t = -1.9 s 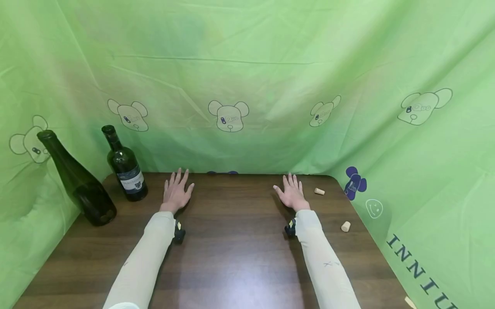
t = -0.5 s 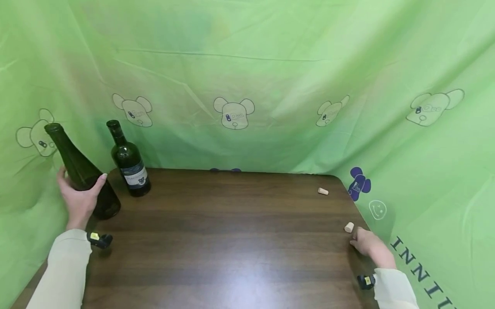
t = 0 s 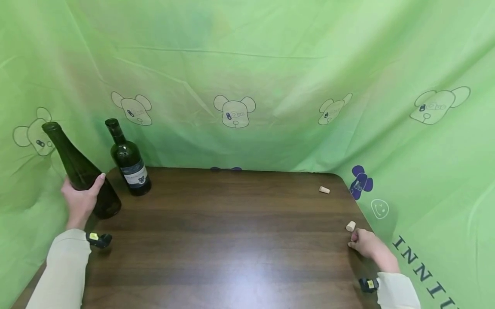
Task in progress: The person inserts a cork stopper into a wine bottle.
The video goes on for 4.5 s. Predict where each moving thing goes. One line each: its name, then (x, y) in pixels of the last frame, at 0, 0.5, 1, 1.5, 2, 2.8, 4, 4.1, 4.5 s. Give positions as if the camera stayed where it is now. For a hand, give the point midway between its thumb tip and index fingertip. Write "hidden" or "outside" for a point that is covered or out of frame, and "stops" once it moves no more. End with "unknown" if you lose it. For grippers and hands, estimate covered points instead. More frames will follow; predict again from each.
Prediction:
tall unlabeled green wine bottle: (83, 173) (83, 173) (84, 175) (99, 170) (147, 167) (216, 175) (240, 176) stops
wide tapered cork stopper: (350, 227) (350, 227) (350, 226) (347, 224) (335, 200) (290, 166) (256, 126) (252, 127) (245, 129)
left hand: (96, 172) (96, 172) (96, 174) (113, 173) (159, 171) (228, 179) (251, 180) stops
right hand: (358, 244) (361, 249) (356, 228) (355, 227) (340, 199) (295, 165) (262, 122) (259, 122) (249, 125)

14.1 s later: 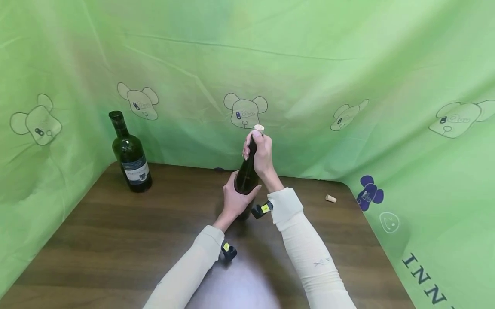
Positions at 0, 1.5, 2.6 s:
tall unlabeled green wine bottle: (247, 177) (296, 180) (367, 210)
wide tapered cork stopper: (259, 129) (321, 133) (415, 163)
left hand: (258, 179) (164, 174) (130, 152)
right hand: (255, 139) (307, 158) (387, 186)

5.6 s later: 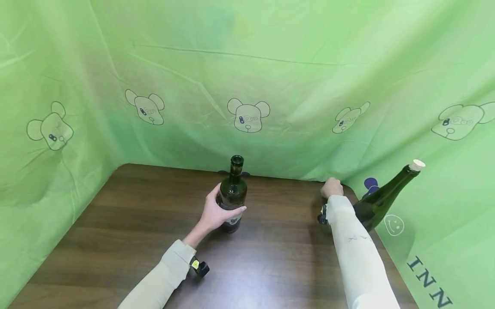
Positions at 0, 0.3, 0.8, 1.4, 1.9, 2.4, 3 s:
labeled green wine bottle: (233, 194) (236, 196) (244, 195) stops
slim cork stopper: hidden (318, 181) (295, 158) (265, 146) (253, 155) stops
left hand: (244, 198) (247, 200) (255, 200) stops
right hand: (334, 191) (323, 179) (299, 156) (270, 143) (256, 151) (256, 154) (256, 159)

